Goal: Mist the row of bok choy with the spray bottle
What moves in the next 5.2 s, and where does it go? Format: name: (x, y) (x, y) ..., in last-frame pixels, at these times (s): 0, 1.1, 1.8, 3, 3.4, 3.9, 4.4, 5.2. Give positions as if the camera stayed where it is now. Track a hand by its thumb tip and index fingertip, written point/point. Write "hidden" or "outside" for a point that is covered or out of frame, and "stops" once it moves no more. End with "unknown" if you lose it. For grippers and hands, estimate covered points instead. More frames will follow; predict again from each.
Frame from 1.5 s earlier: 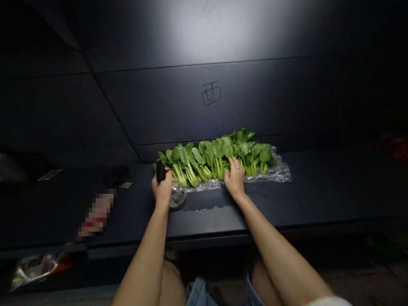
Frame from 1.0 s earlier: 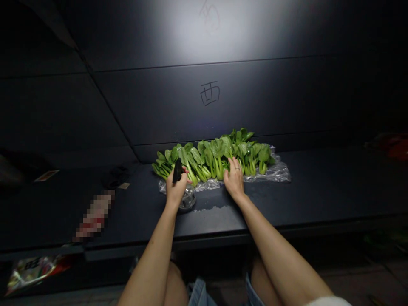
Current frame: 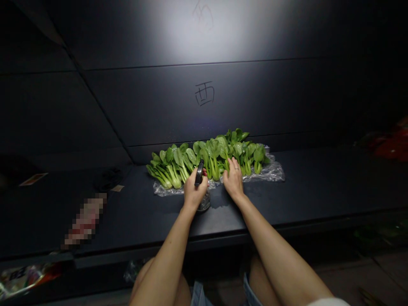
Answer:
clear spray bottle with black nozzle: (202, 191) (209, 187) (208, 188) (208, 188) (208, 188) (208, 188) (208, 188) (216, 180)
bok choy with thick pale base: (172, 170) (172, 170) (172, 170) (172, 170) hidden hidden hidden (179, 164)
left hand: (205, 177)/(207, 173) (214, 173)/(212, 168) (206, 188)/(195, 166) (196, 173)/(185, 156) (152, 151)/(169, 190) (157, 165)/(162, 194) (155, 171)/(168, 193) (187, 174)/(175, 170)
right hand: (227, 171)/(228, 159) (231, 171)/(232, 159) (226, 166)/(223, 155) (215, 174)/(218, 156) (250, 135)/(230, 183) (233, 153)/(225, 185) (206, 187)/(215, 164) (210, 169)/(209, 167)

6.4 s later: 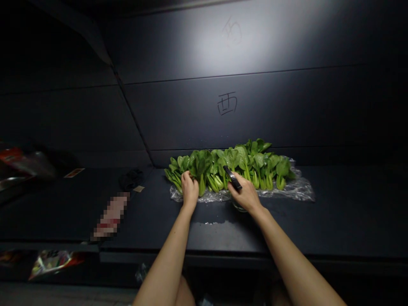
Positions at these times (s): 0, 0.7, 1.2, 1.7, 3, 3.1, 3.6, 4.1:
clear spray bottle with black nozzle: (238, 192) (236, 195) (232, 196) (226, 197) (218, 198) stops
bok choy with thick pale base: (201, 173) (200, 169) (200, 170) (197, 172) (190, 178) stops
left hand: (193, 180)/(192, 173) (202, 182)/(197, 176) (201, 184)/(197, 178) (198, 184)/(196, 182) (196, 185)/(193, 179) (194, 184)/(187, 176) (191, 186)/(186, 177) (190, 187)/(187, 182)
right hand: (229, 183)/(227, 173) (225, 186)/(224, 179) (220, 190)/(217, 184) (214, 189)/(213, 184) (205, 189)/(205, 184) (207, 189)/(206, 184) (209, 188)/(208, 185) (210, 188)/(209, 184)

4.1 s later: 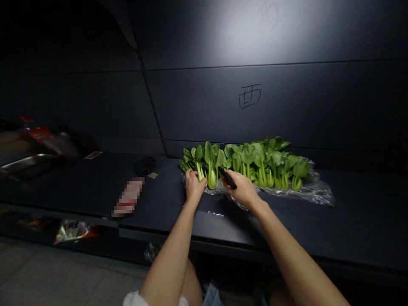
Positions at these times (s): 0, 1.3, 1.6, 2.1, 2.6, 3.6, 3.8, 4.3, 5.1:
clear spray bottle with black nozzle: (235, 190) (238, 190) (238, 190) (238, 192) (229, 194) (231, 193) (239, 192) (253, 191) (257, 191)
left hand: (202, 178)/(199, 174) (197, 169)/(195, 166) (198, 173)/(197, 164) (196, 172)/(188, 163) (187, 171)/(184, 164) (186, 170)/(185, 164) (192, 168)/(190, 161) (229, 177)/(226, 170) (236, 181)/(227, 170)
right hand: (224, 181)/(222, 177) (226, 180)/(224, 176) (226, 180)/(225, 176) (224, 183)/(222, 178) (215, 188)/(214, 182) (218, 187)/(218, 181) (227, 182)/(228, 179) (240, 178)/(241, 176) (244, 177)/(244, 177)

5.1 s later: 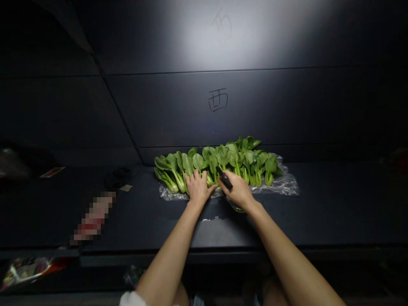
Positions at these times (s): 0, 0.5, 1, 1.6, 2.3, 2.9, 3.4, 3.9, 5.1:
clear spray bottle with black nozzle: (233, 191) (233, 191) (233, 191) (232, 193) (234, 193) (247, 189) (246, 187) (247, 188) (241, 191)
leafy bok choy: (197, 164) (197, 163) (195, 164) (197, 166) (196, 162) (202, 162) (205, 161) stops
left hand: (214, 183)/(205, 173) (202, 179)/(203, 169) (204, 178)/(205, 172) (199, 175)/(194, 169) (203, 177)/(206, 172) (223, 171)/(213, 169) (215, 180)/(223, 173) (210, 176)/(203, 163) (209, 179)/(207, 171)
right hand: (220, 180)/(220, 179) (219, 179)/(220, 179) (219, 179)/(220, 178) (217, 182)/(218, 181) (220, 181)/(221, 180) (235, 174)/(236, 175) (235, 174)/(235, 174) (235, 175)/(235, 176) (227, 177)/(229, 180)

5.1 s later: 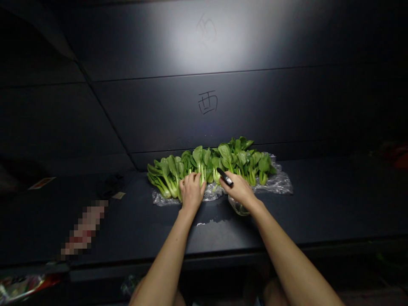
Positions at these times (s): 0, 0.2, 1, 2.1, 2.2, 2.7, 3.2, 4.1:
clear spray bottle with black nozzle: (235, 193) (232, 194) (244, 192) (252, 191) stops
left hand: (203, 182)/(201, 174) (204, 184)/(202, 173) (203, 182)/(203, 172) (213, 175)/(207, 163) (209, 176)/(204, 163) (215, 182)/(213, 177) (217, 188)/(216, 185) (216, 187)/(216, 187)
right hand: (220, 179)/(222, 182) (216, 182)/(219, 182) (232, 176)/(232, 178) (241, 174)/(241, 176) (240, 175)/(240, 177) (239, 175)/(239, 174) (238, 177)/(238, 178) (237, 177)/(237, 177)

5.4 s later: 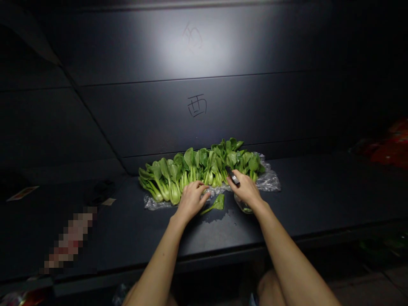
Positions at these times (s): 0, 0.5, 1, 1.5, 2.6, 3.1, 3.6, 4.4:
clear spray bottle with black nozzle: (240, 191) (233, 189) (241, 188) (246, 192) (257, 191) (262, 191) (262, 192) (257, 191)
left hand: (209, 193)/(209, 188) (207, 192)/(209, 185) (206, 190)/(209, 181) (206, 191)/(209, 185) (221, 183)/(220, 179) (241, 168)/(227, 165) (221, 168)/(217, 165) (235, 178)/(225, 161)
right hand: (228, 178)/(230, 177) (221, 176)/(223, 175) (230, 174)/(232, 174) (233, 177)/(234, 177) (246, 176)/(246, 177) (251, 175)/(249, 177) (251, 175)/(249, 176) (247, 175)/(245, 174)

